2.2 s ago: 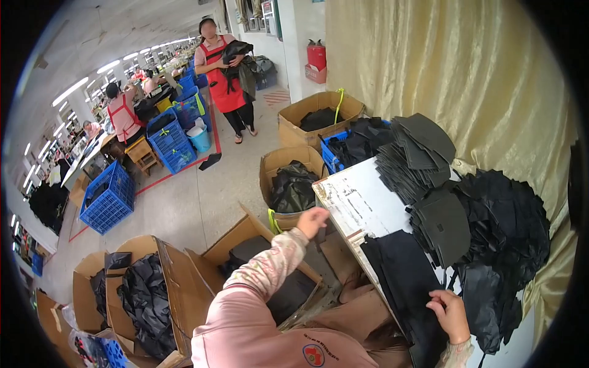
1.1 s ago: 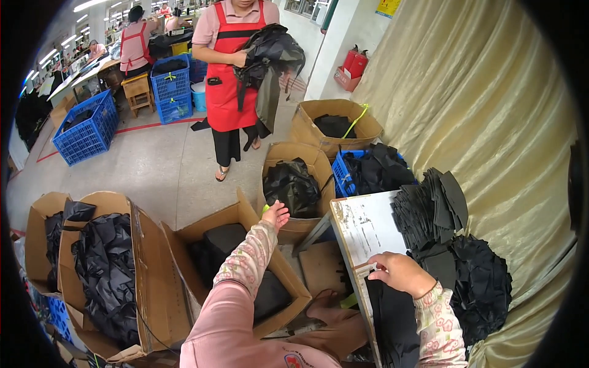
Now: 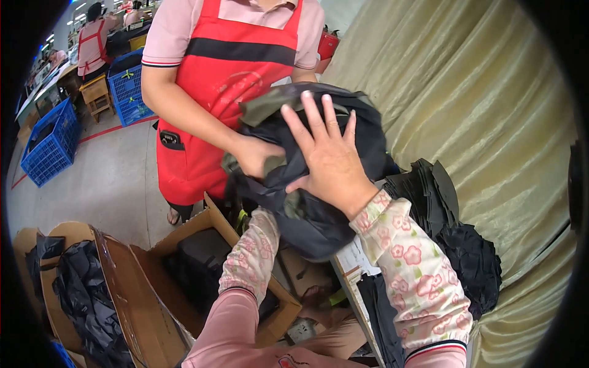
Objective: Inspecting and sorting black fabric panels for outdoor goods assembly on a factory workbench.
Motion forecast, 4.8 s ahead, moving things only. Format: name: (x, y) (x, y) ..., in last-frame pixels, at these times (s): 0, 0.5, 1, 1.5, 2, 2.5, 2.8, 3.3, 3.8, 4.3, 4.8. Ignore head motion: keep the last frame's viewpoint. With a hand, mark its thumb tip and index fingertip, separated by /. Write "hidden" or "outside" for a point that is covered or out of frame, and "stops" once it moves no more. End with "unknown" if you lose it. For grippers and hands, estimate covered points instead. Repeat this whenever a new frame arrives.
bundle of olive and black fabric pieces: (315, 166) (391, 179) (520, 266) hidden outside outside outside stops
olive and black fabric piece with straps: hidden hidden hidden (450, 291) (450, 291) (434, 279) (477, 291) (528, 339) outside outside outside
black fabric panel with strap: (379, 317) (379, 317) (379, 317) (379, 317) (379, 317) (379, 317) (379, 317) (379, 317) (379, 317) (379, 317) (397, 331)
left hand: (245, 179)/(260, 172) (343, 185)/(356, 182) (454, 342)/(454, 345) outside outside (422, 266)/(440, 246) (497, 238)/(501, 235) unknown
right hand: (299, 184)/(287, 110) (353, 219)/(362, 171) (466, 252)/(482, 234) unknown

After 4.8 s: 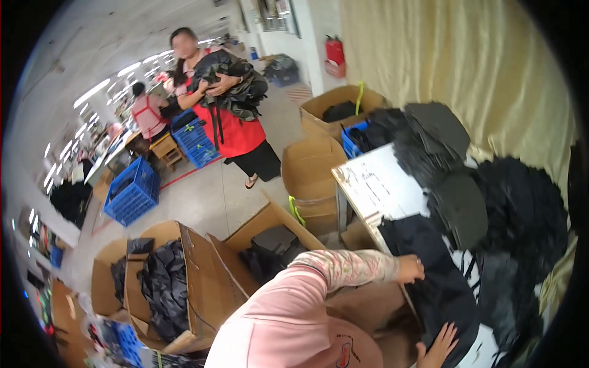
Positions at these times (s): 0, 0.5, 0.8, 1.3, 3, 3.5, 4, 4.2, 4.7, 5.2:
black fabric panel with strap: (434, 281) (434, 275) (430, 275) (433, 274) (435, 277) (433, 275) (428, 273) (430, 280) (422, 250) (421, 254)
dark gray foam panel: (460, 209) (460, 209) (460, 209) (460, 209) (460, 209) (460, 209) (467, 207) (484, 206) (493, 268) (496, 281)
left hand: (412, 285)/(422, 280) (413, 258)/(418, 258) (403, 231)/(402, 231) (407, 220)/(410, 211) (434, 246)/(439, 247) (438, 229)/(456, 213) (449, 214)/(461, 207) (462, 211)/(473, 205) (458, 273)/(476, 260) (456, 278)/(480, 270)

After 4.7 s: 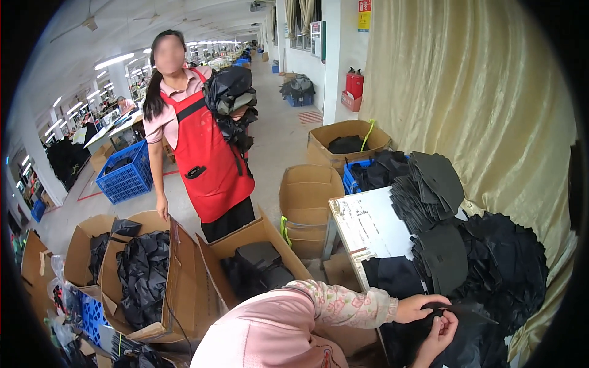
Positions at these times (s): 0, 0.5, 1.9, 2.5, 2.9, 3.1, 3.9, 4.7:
black fabric panel with strap: (400, 290) (398, 294) (399, 311) (407, 315) (406, 315) (406, 315) stops
dark gray foam panel: (465, 315) (466, 326) (418, 363) outside outside outside hidden outside
left hand: (430, 314)/(449, 305) (428, 318)/(452, 314) (398, 232)/(399, 224) (397, 367)/outside outside outside unknown
right hand: (439, 320)/(444, 315) (448, 319)/(455, 316) outside outside outside outside outside (452, 345)/(464, 334)

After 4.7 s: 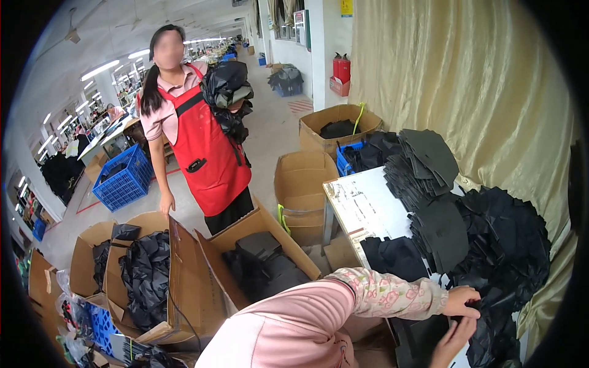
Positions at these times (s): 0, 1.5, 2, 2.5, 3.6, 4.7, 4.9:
black fabric panel with strap: (488, 317) (483, 304) (459, 284) (421, 303) (427, 302) (403, 304) (403, 306)
left hand: (470, 318)/(475, 304) (472, 279)/(479, 275) (420, 218)/(430, 218) (394, 246)/(402, 246) (391, 233)/(403, 234) (371, 240)/(377, 241) (377, 227)/(382, 228)

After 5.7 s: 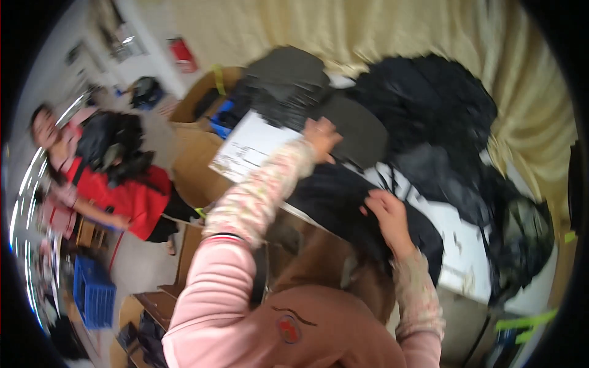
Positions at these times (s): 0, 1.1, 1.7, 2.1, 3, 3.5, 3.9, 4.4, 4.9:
black fabric panel with strap: (359, 212) (373, 222) (350, 223) (355, 208) (361, 210) (361, 208) (345, 204) stops
dark gray foam panel: (352, 132) (432, 188) (419, 190) (417, 249) (420, 253) (417, 253) (419, 250) (414, 248) (413, 254)
left hand: (341, 163)/(348, 139) (383, 202)/(412, 187) (369, 184)/(379, 152) (276, 156)/(272, 148) (401, 263)/(405, 261) (388, 283)/(388, 292) (381, 288)/(411, 268) (372, 286)/(404, 265) (405, 272)/(427, 239)
right hand: (375, 204)/(373, 198) (412, 192)/(414, 181) (442, 235)/(440, 221) (432, 273)/(437, 268) (432, 282)/(440, 274) (432, 280)/(440, 273) (443, 272)/(446, 271) (482, 212)/(491, 199) (487, 207)/(491, 202)

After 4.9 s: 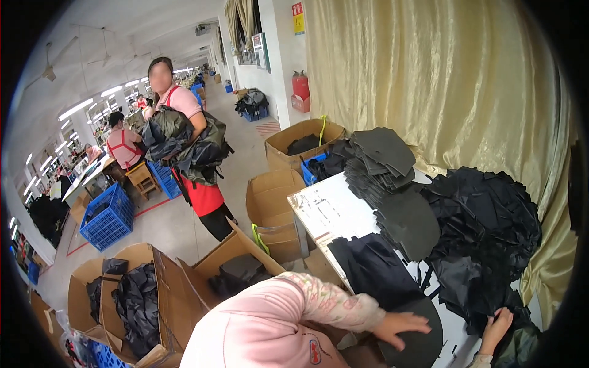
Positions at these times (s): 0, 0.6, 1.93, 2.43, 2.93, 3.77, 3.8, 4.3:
dark gray foam panel: (412, 333) (425, 330) (425, 330) (425, 330) (425, 330) hidden hidden hidden
black fabric panel with strap: (471, 290) (457, 273) (436, 283) (439, 266) (414, 290) (398, 297) (397, 295) (392, 289)
left hand: (397, 350)/(429, 329) (470, 222)/(480, 219) (405, 266)/(411, 262) (396, 241)/(404, 237) (361, 248)/(370, 248) (368, 240)/(385, 242) (375, 245)/(393, 247) (387, 242)/(404, 225)
right hand: (494, 321)/(499, 317) (483, 271)/(489, 263) (489, 266)/(497, 264) (512, 261)/(519, 256) (452, 356)/(456, 352) (383, 352)/(408, 327) (388, 344)/(412, 319) (416, 296)/(413, 289)

